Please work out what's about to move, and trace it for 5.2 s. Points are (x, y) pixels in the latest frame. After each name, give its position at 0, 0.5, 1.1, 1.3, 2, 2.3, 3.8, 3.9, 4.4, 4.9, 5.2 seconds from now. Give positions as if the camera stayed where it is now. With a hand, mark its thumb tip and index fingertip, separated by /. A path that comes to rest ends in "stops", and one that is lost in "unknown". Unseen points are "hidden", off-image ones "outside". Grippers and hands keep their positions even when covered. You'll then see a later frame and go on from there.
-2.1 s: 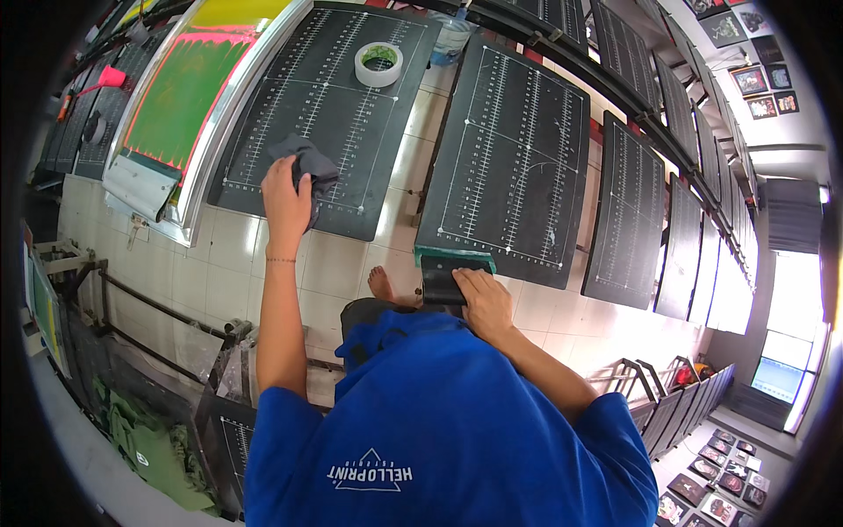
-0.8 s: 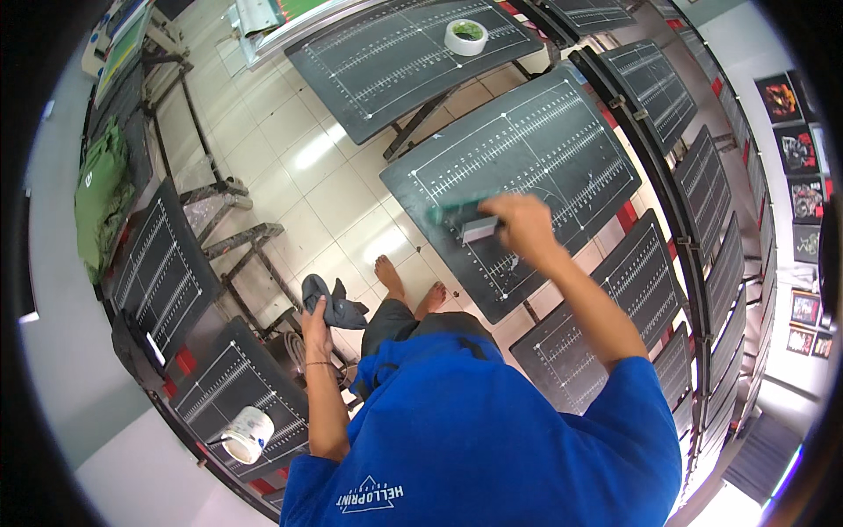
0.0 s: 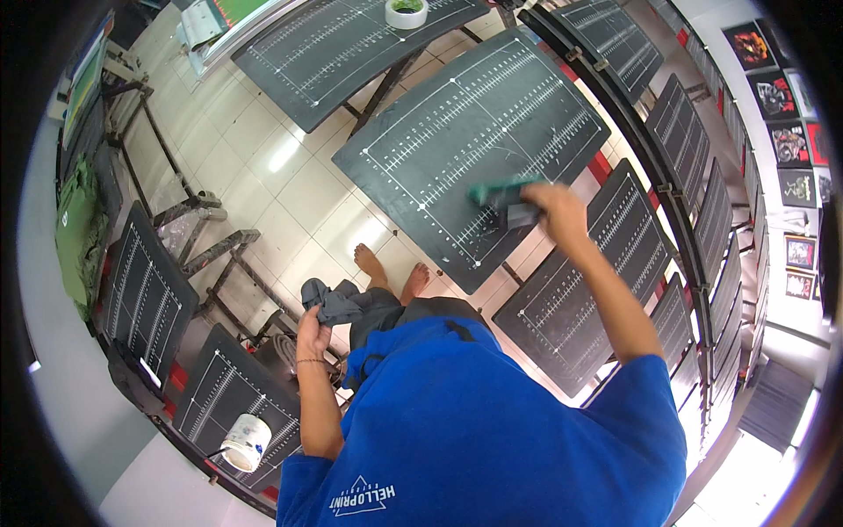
gray rag: (332, 302) (316, 307) (294, 308) (280, 294) (244, 252) (268, 222) (484, 46) (488, 55) (451, 65) (339, 202) (321, 194)
black squeegee with green blade: (510, 203) (459, 280) (532, 166) (495, 211) (488, 45) (379, 155) (495, 323) (497, 325) (516, 274) (530, 160) (561, 195)
left hand: (319, 302)/(326, 294) (301, 309)/(309, 300) (276, 311)/(286, 304) (274, 284)/(283, 281) (231, 247)/(228, 242) (258, 214)/(261, 209) (490, 34)/(498, 33) (495, 42)/(501, 42) (439, 79)/(445, 74) (329, 219)/(336, 200) (318, 201)/(309, 180)
right hand: (545, 209)/(529, 192) (481, 291)/(469, 271) (539, 194)/(536, 177) (525, 232)/(524, 209) (497, 64)/(501, 63) (397, 177)/(394, 146) (479, 356)/(495, 343) (483, 356)/(499, 344) (507, 311)/(523, 294) (533, 199)/(544, 184) (564, 231)/(569, 217)

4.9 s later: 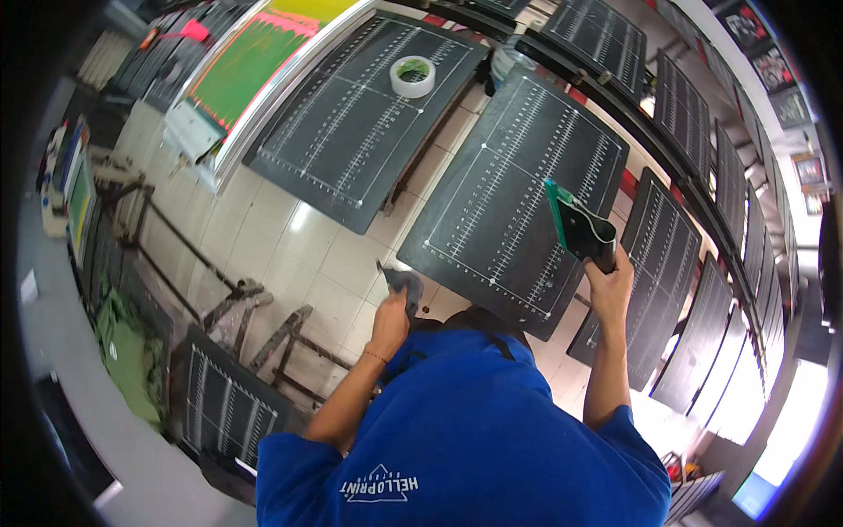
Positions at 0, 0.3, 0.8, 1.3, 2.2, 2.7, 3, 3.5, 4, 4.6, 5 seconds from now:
gray rag: (404, 286) (385, 282) (465, 311) (531, 365) (465, 366) (549, 161) (593, 92) (629, 143) (593, 237) (455, 313) (342, 332)
black squeegee with green blade: (580, 227) (609, 244) (624, 270) (507, 294) (651, 254) (656, 286) (665, 324) (649, 366) (637, 383) (637, 382) (626, 325)
left hand: (400, 304)/(400, 285) (382, 288)/(367, 271) (499, 318)/(474, 300) (528, 380)/(519, 359) (447, 373)/(449, 359) (526, 162)/(526, 138) (574, 93)/(577, 87) (627, 160)/(626, 161) (575, 261)/(574, 259) (455, 339)/(444, 335) (327, 321)/(324, 309)
right hand: (590, 264)/(595, 245) (616, 275)/(616, 260) (629, 295)/(627, 282) (537, 281)/(518, 275) (644, 276)/(644, 269) (645, 307)/(645, 297) (653, 344)/(656, 335) (635, 383)/(640, 379) (620, 399)/(623, 394) (621, 397)/(623, 390) (613, 345)/(617, 333)

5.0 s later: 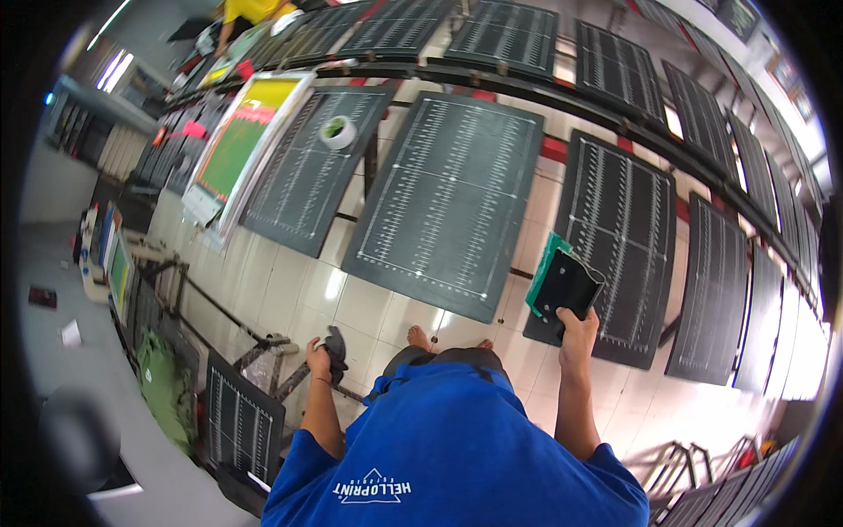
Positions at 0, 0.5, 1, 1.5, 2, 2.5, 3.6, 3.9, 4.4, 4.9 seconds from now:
gray rag: (335, 353) (334, 331) (275, 363) (364, 460) (333, 465) stops
black squeegee with green blade: (564, 282) (390, 249) (243, 290) (242, 402) stops
bundle of dark garments: (242, 490) (242, 490) (242, 490) (242, 490) (242, 490) (242, 490) (248, 497) (214, 517) (255, 460) hidden
white paper sheet: (263, 483) (263, 483) (263, 483) (263, 483) (263, 483) (263, 483) (263, 483) (263, 483) (263, 483) (285, 488)
left hand: (322, 344)/(320, 335) (317, 335)/(317, 337) (270, 373)/(273, 376) (375, 464)/(382, 467) (264, 448)/(265, 443) (289, 508)/(298, 510) (277, 509)/(282, 507) outside unknown
right hand: (561, 309)/(565, 297) (407, 262)/(410, 243) (251, 280)/(254, 274) (248, 398)/(254, 401) (247, 363)/(254, 366) (213, 355)/(221, 357) (228, 486)/(236, 489) (196, 495)/(202, 504) (224, 434)/(234, 433) (268, 498)/(266, 489)

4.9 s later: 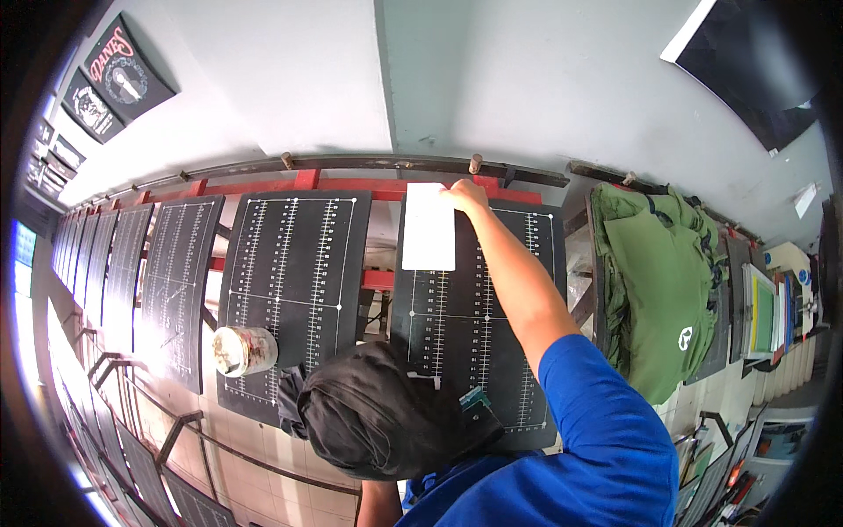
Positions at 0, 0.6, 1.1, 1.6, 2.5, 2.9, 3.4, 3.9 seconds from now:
white paper sheet: (429, 227) (470, 228) (677, 393) (699, 419) (700, 390) (701, 361) (706, 386) (706, 386)
right hand: (453, 188)/(467, 194) (515, 241)/(518, 233) (702, 391)/(697, 390) (706, 427)/(702, 425) (719, 393)/(715, 394) (711, 346)/(710, 346) (739, 358)/(738, 353) (608, 407)/(601, 401)

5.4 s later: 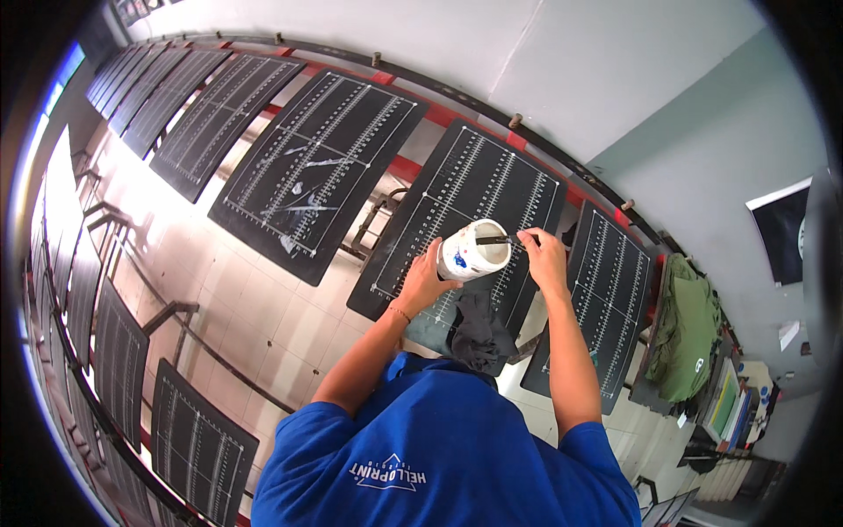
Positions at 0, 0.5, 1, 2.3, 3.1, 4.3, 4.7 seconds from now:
white plastic glue tub: (473, 250) (480, 246) (487, 245) (572, 270) (588, 283) (576, 271) (534, 263)
black-handled spatula: (507, 240) (513, 248) (531, 268) (627, 314) (643, 326) (613, 305) (561, 330)
left hand: (457, 286)/(436, 238) (466, 283)/(446, 229) (470, 278)/(458, 228) (545, 304)/(533, 265) (550, 308)/(543, 254) (545, 301)/(533, 253) (505, 297)/(484, 248)
right hand: (520, 232)/(523, 235) (526, 245)/(527, 244) (555, 262)/(545, 270) (638, 332)/(634, 329) (667, 358)/(668, 348) (620, 326)/(621, 319) (567, 366)/(568, 350)

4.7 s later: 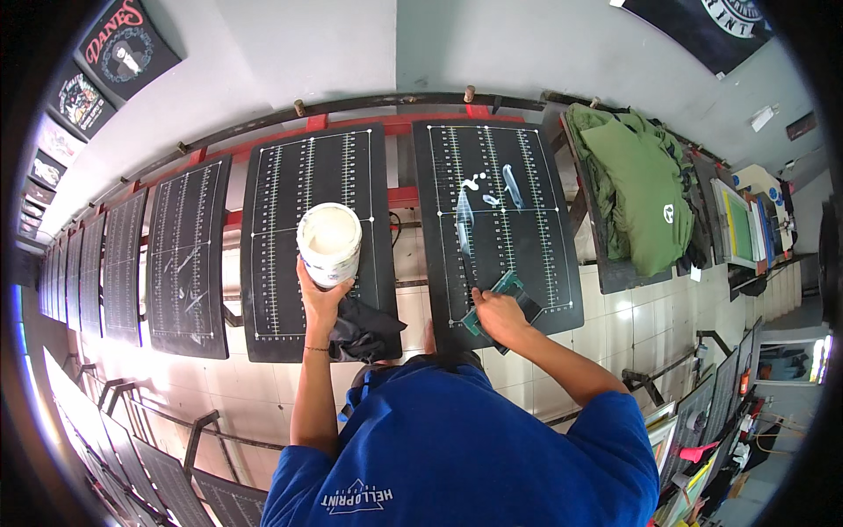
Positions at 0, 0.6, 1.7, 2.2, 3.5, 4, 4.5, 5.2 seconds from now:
black squeegee with green blade: (514, 300) (514, 300) (507, 232) (477, 190) (494, 292) (467, 226) (498, 142) (529, 316)
white plastic glue tub: (329, 244) (306, 282) (259, 298) stops
black-handled spatula: (469, 267) (346, 272) hidden (253, 290) stops
left hand: (351, 282)/(309, 250) (333, 308)/(290, 268) (295, 323)/(264, 317) (350, 386)/(343, 383) (377, 410)/(378, 413) (377, 413)/(378, 414) (377, 415)/(380, 416) (371, 404)/(373, 407)
right hand: (485, 305)/(479, 288) (371, 279)/(371, 260) (523, 248)/(533, 233) (496, 202)/(491, 188) (512, 311)/(499, 285) (486, 251)/(472, 227) (504, 165)/(505, 151) (545, 336)/(536, 313)

